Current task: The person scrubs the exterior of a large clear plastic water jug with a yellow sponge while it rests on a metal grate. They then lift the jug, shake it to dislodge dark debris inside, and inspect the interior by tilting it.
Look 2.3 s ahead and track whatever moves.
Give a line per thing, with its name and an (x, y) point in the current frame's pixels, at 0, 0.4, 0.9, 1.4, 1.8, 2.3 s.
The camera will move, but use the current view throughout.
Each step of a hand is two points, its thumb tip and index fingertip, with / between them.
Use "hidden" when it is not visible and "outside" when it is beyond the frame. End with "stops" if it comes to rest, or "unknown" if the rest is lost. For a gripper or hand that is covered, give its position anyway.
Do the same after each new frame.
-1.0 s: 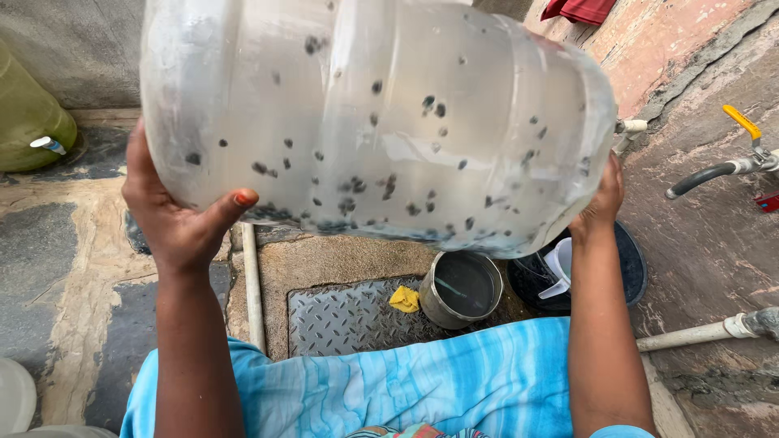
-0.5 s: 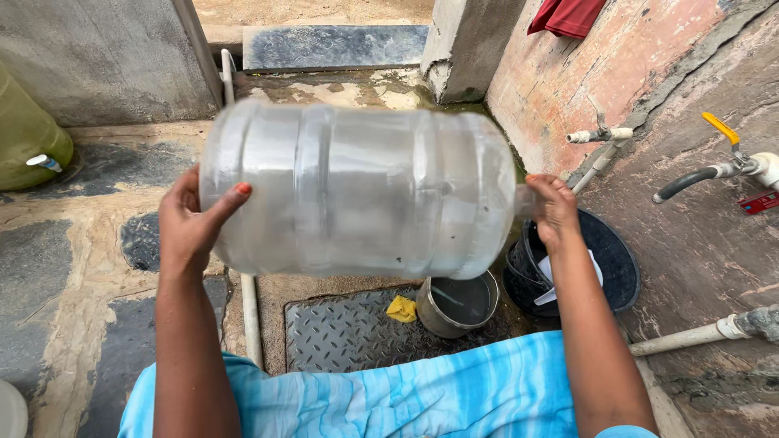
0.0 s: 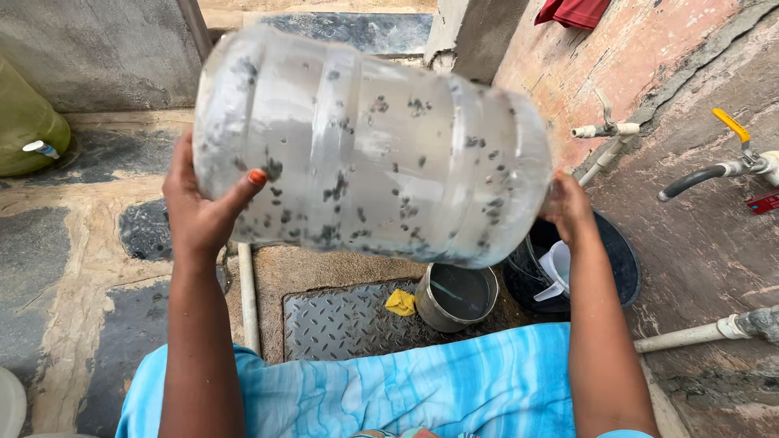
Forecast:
large clear plastic water jug: (371, 148) (360, 194) (349, 128) (344, 149) (348, 133) (356, 196)
left hand: (264, 178)/(218, 127) (244, 190)/(209, 165) (231, 191)/(180, 141) (203, 190)/(179, 157) (226, 215)/(153, 141) (258, 194)/(218, 183)
right hand: (561, 173)/(539, 175) (538, 181)/(521, 194) (552, 163)/(531, 162) (549, 167)/(532, 171) (578, 148)/(547, 144) (524, 182)/(511, 193)

